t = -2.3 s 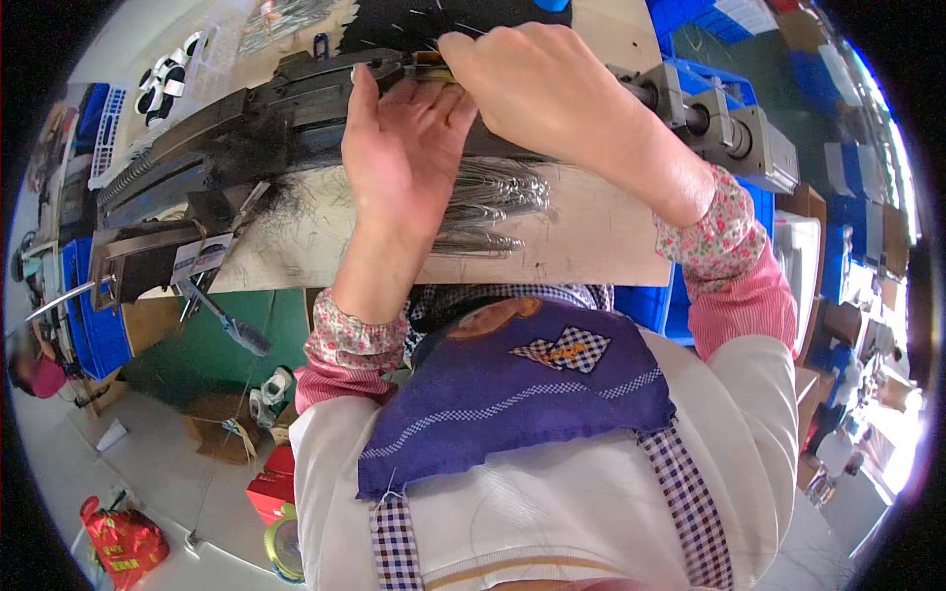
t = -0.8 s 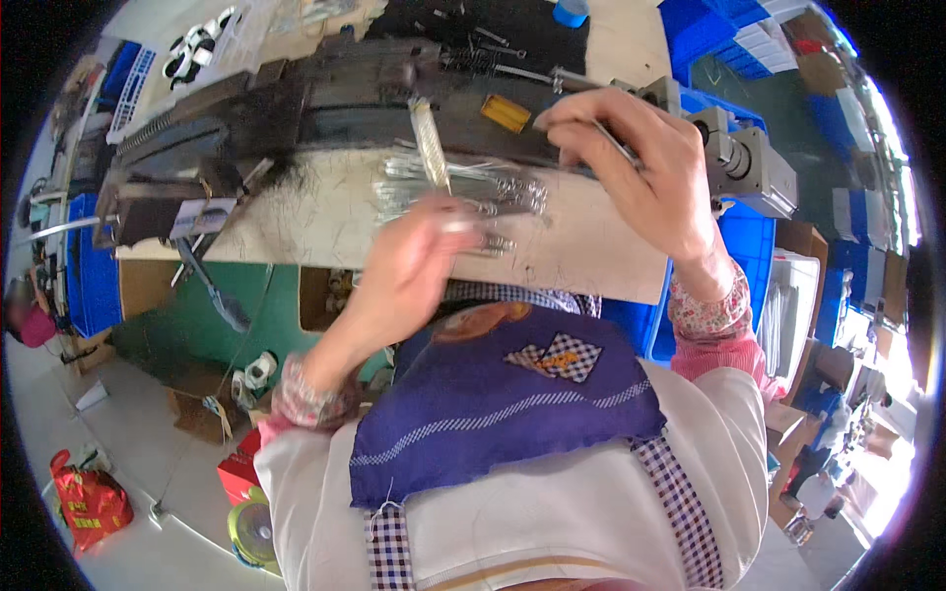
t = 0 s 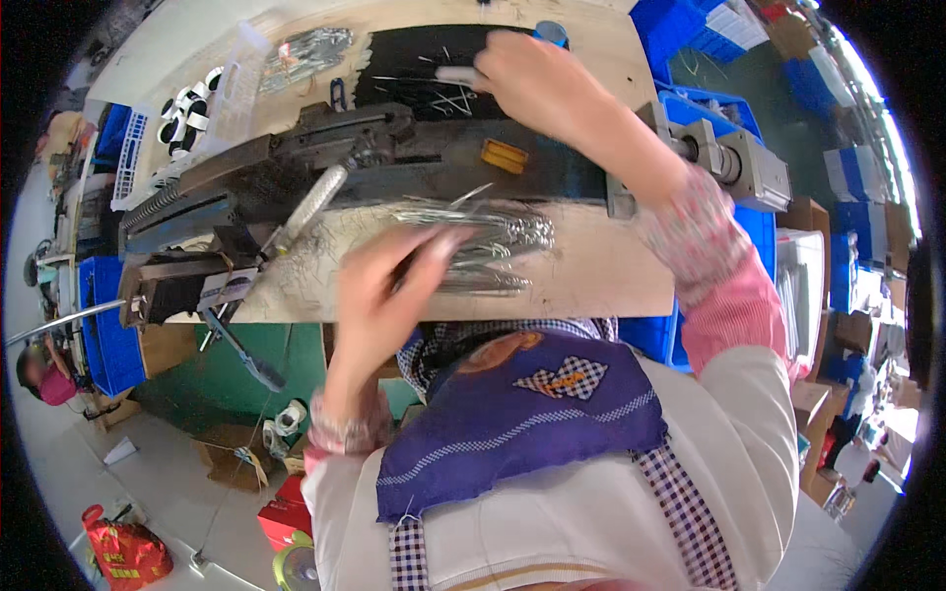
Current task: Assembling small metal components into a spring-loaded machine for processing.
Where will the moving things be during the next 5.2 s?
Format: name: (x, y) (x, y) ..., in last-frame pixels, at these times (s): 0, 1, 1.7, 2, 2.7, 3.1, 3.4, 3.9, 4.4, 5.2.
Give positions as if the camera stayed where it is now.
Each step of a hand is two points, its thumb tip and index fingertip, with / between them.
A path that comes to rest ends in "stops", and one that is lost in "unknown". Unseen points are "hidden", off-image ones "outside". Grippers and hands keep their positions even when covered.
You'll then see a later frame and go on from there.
yellow bristle tray: (504, 155) (504, 155) (492, 154) (519, 179) (486, 87) (491, 74) (448, 116) (462, 109) (457, 125) (447, 114)
flat metal scraper plate: (458, 74) (434, 104) hidden hidden hidden (479, 61) (463, 91) (469, 63) (465, 97) (454, 62)
silver clamp lever: (310, 205) (305, 217) (410, 213) stops
looped wire brush stem: (461, 201) hidden (486, 111) (486, 111) (472, 122) (466, 117) (474, 118) (489, 120) stops
left hand: (445, 249)/(454, 234) (321, 187)/(357, 204) (267, 265)/(289, 263) (259, 260)/(275, 252) (459, 126)/(474, 140) (494, 116)/(506, 135) (458, 125)/(476, 142) (425, 112)/(496, 100) (375, 143)/(459, 111) (359, 147)/(441, 132)
right hand: (483, 81)/(497, 76) (426, 123)/(424, 110) (498, 171)/(499, 154) (515, 168)/(532, 158) (504, 83)/(490, 72) (506, 68)/(495, 55) (478, 112)/(468, 106) (463, 92)/(448, 90) (492, 97)/(475, 84) (490, 82)/(476, 60)

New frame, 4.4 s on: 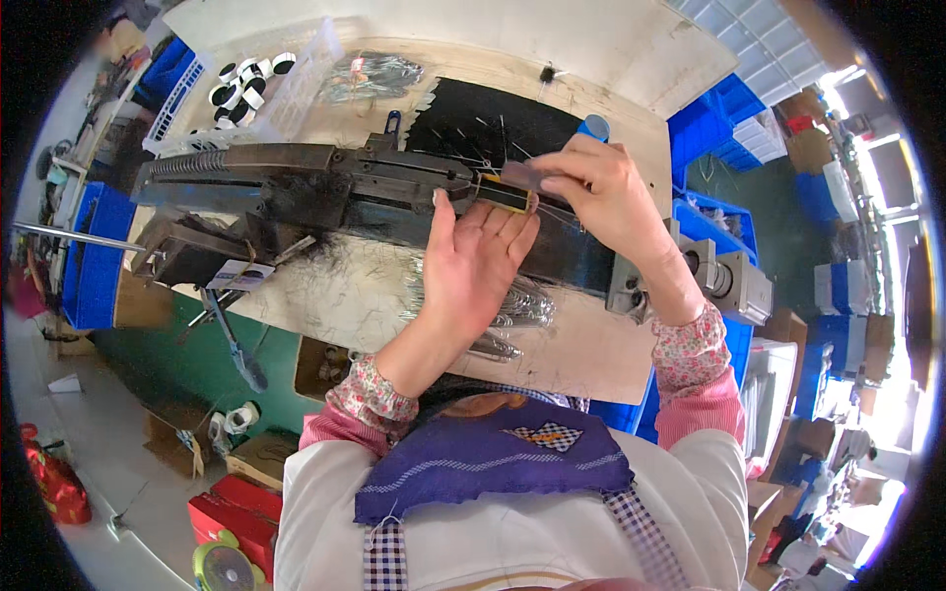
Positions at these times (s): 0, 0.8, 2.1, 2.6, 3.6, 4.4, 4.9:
yellow bristle tray: (504, 194) (499, 183) (501, 236) stops
flat metal scraper plate: (525, 174) (530, 143) (563, 312) (622, 331) (571, 165) (520, 170) (488, 177)
blue-handled lever: (242, 359) (242, 359) (184, 362) (251, 359) stops
looped wire brush stem: (544, 201) (544, 201) (544, 201) (544, 201) (523, 177) hidden hidden
looped wire brush stem: hidden hidden hidden (552, 324) (554, 218) hidden hidden
left hand: (435, 189)/(513, 184) (420, 188)/(495, 199) (207, 370)/(170, 362) (538, 378)/(539, 349) (546, 237)/(538, 241) (453, 265)/(456, 240) (474, 256)/(460, 247)
right hand: (547, 182)/(537, 165) (554, 171)/(548, 147) (558, 318)/(559, 302) (591, 312)/(600, 297) (555, 181)/(555, 157) (507, 181)/(499, 159) (487, 191)/(484, 182)

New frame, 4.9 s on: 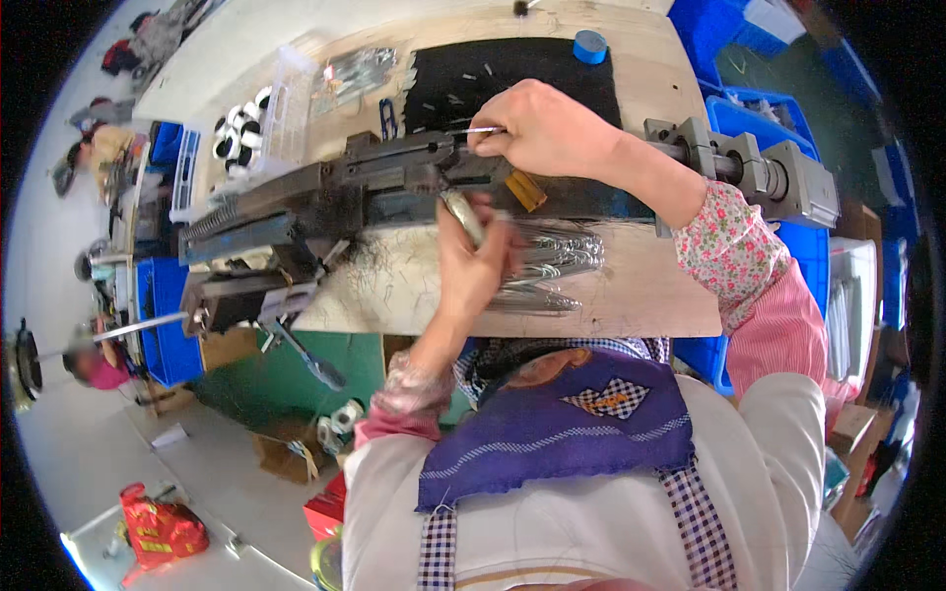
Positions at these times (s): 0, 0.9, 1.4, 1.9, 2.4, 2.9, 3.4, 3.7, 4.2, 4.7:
yellow bristle tray: (525, 189) (619, 243) (596, 96) (525, 136) (485, 138) (490, 138) (471, 137) (488, 142) (521, 160) (541, 179)
flat metal scraper plate: (485, 130) (638, 218) (576, 145) (512, 86) (493, 168) (490, 129) (472, 156) (495, 126) (541, 230) (566, 300)
blue-handled lever: (318, 366) (318, 366) (318, 366) (318, 366) (318, 366) (318, 366) (318, 366) (318, 366) (318, 366) (289, 341)
left hand: (494, 213)/(482, 208) (345, 251)/(367, 247) (508, 141)/(529, 158) (482, 142)/(520, 152) (435, 150)/(518, 130) (431, 147)/(507, 124) (417, 148)/(497, 127) (415, 163)/(489, 145) (497, 162)/(517, 158) (314, 337)/(265, 337)
right hand: (488, 144)/(484, 136) (607, 223)/(625, 210) (614, 89)/(601, 73) (510, 115)/(494, 105) (532, 166)/(502, 144) (525, 134)/(510, 125) (511, 158)/(494, 141) (523, 139)/(531, 126) (583, 236)/(580, 215) (575, 299)/(566, 289)

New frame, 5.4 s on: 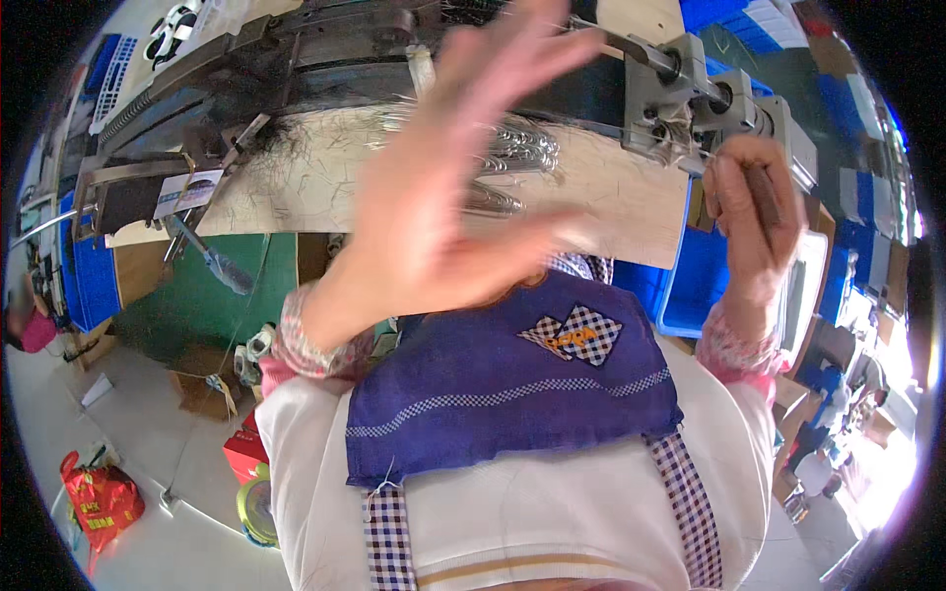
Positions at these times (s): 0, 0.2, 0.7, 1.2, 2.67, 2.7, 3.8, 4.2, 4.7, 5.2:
yellow bristle tray: (504, 61) (504, 61) (504, 61) hidden (520, 63) (521, 59) outside outside (482, 6) (450, 6)
flat metal scraper plate: (761, 195) (720, 107) (514, 32) outside hidden hidden hidden outside outside (450, 29)
looped wire brush stem: (511, 15) (511, 15) outside hidden hidden hidden hidden hidden hidden hidden
looped wire brush stem: hidden hidden (358, 2) (571, 60) (522, 10) (522, 10) (456, 14) (511, 15) (526, 19) (522, 17)
left hand: (570, 160)/(555, 22) (502, 174)/(513, 146) (386, 27)/(417, 45) (551, 68)/(540, 63) (248, 144)/(278, 149) (241, 143)/(271, 146) (496, 18)/(511, 38) (493, 15)/(512, 34) (443, 7)/(491, 29) (378, 13)/(491, 4)
right hand: (717, 164)/(714, 161) (654, 79)/(618, 65) (553, 32)/(536, 14) outside (519, 56)/(531, 43) (521, 46)/(539, 36) outside outside outside (493, 37)/(460, 14)

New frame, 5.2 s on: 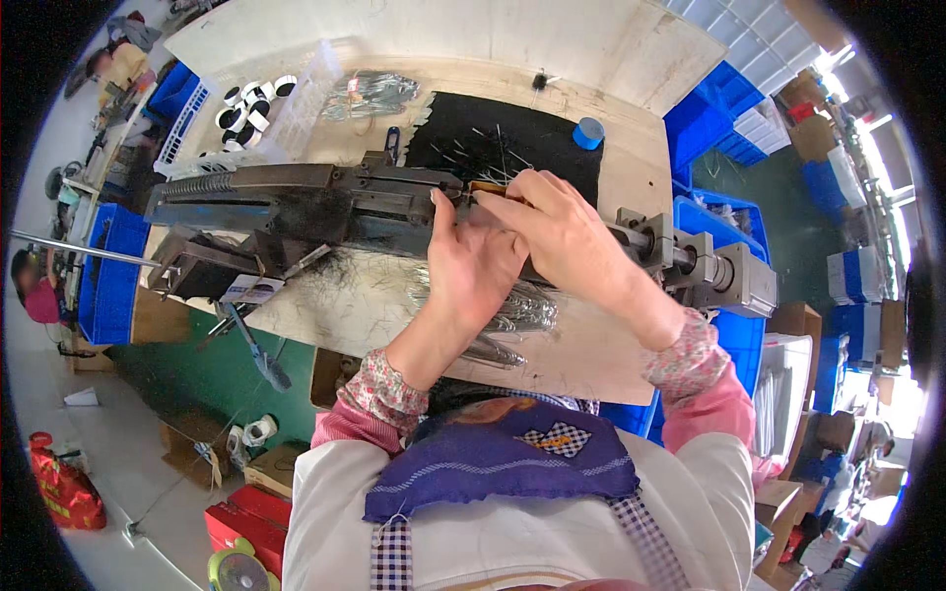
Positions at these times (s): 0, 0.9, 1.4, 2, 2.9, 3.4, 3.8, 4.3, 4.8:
yellow bristle tray: (486, 191) (494, 198) (488, 194) (525, 250) stops
flat metal scraper plate: (485, 216) (508, 154) (539, 256) (561, 345) (594, 215) (530, 223) (511, 150) (513, 185) (474, 191)
silver clamp lever: (455, 266) (455, 266) (455, 266) (455, 266) (455, 266) (387, 222) (353, 242) (353, 242) (441, 261)
looped wire brush stem: (538, 206) (532, 211) (532, 211) (532, 211) (532, 211) (500, 201) (472, 154) hidden hidden
looped wire brush stem: hidden hidden hidden hidden (415, 284) (328, 209) (558, 231) (547, 226) (533, 220)
left hand: (433, 188)/(516, 189) (419, 190)/(494, 197) (437, 175)/(493, 186) (385, 345)/(374, 310) (427, 311)/(434, 315) (341, 238)/(357, 242) (540, 250)/(536, 249) (459, 208)/(458, 203) (476, 260)/(474, 261)
right hand: (515, 226)/(493, 205) (532, 187)/(529, 157) (523, 207)/(510, 175) (571, 351)/(559, 334) (565, 223)/(572, 206) (559, 232)/(551, 223) (519, 170)/(525, 157) (497, 196)/(496, 184) (481, 199)/(483, 186)

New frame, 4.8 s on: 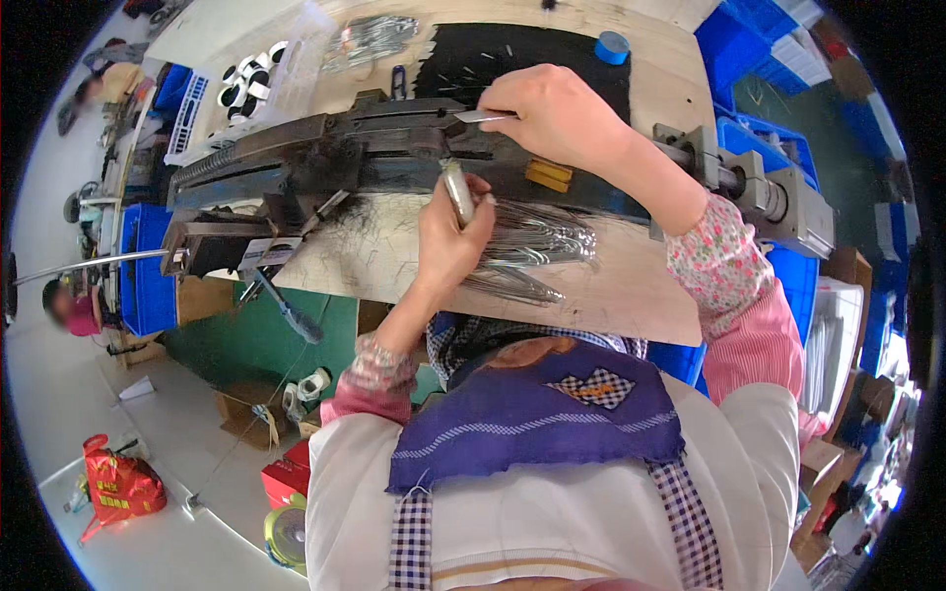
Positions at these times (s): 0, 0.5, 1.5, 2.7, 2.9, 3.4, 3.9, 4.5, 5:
yellow bristle tray: (548, 174) (561, 158) (562, 184) (700, 178) (710, 172) (578, 69) (530, 113) (493, 116) (505, 119)
flat metal scraper plate: (485, 115) hidden hidden (748, 164) (752, 165) (601, 47) (547, 69) (532, 92) (518, 115)
blue-handled lever: (297, 318) (297, 318) (248, 336) (293, 318) stops
looped wire brush stem: (550, 138) (526, 130) (526, 130) (526, 130) (530, 122) (541, 124) (570, 130) hidden hidden
left hand: (497, 189)/(497, 190) (323, 202)/(346, 204) (261, 336)/(221, 339) (585, 147)/(596, 174) (564, 129)/(577, 150) (551, 122)/(568, 141) (514, 120)/(545, 135) (435, 123)/(524, 109) (440, 128)/(518, 115)
right hand: (494, 123)/(494, 109) (575, 147)/(582, 139) (569, 171)/(582, 161) (701, 145)/(700, 143) (712, 148)/(711, 153) (588, 58)/(578, 43) (542, 102)/(530, 97) (555, 137)/(519, 115) (550, 115)/(535, 105)

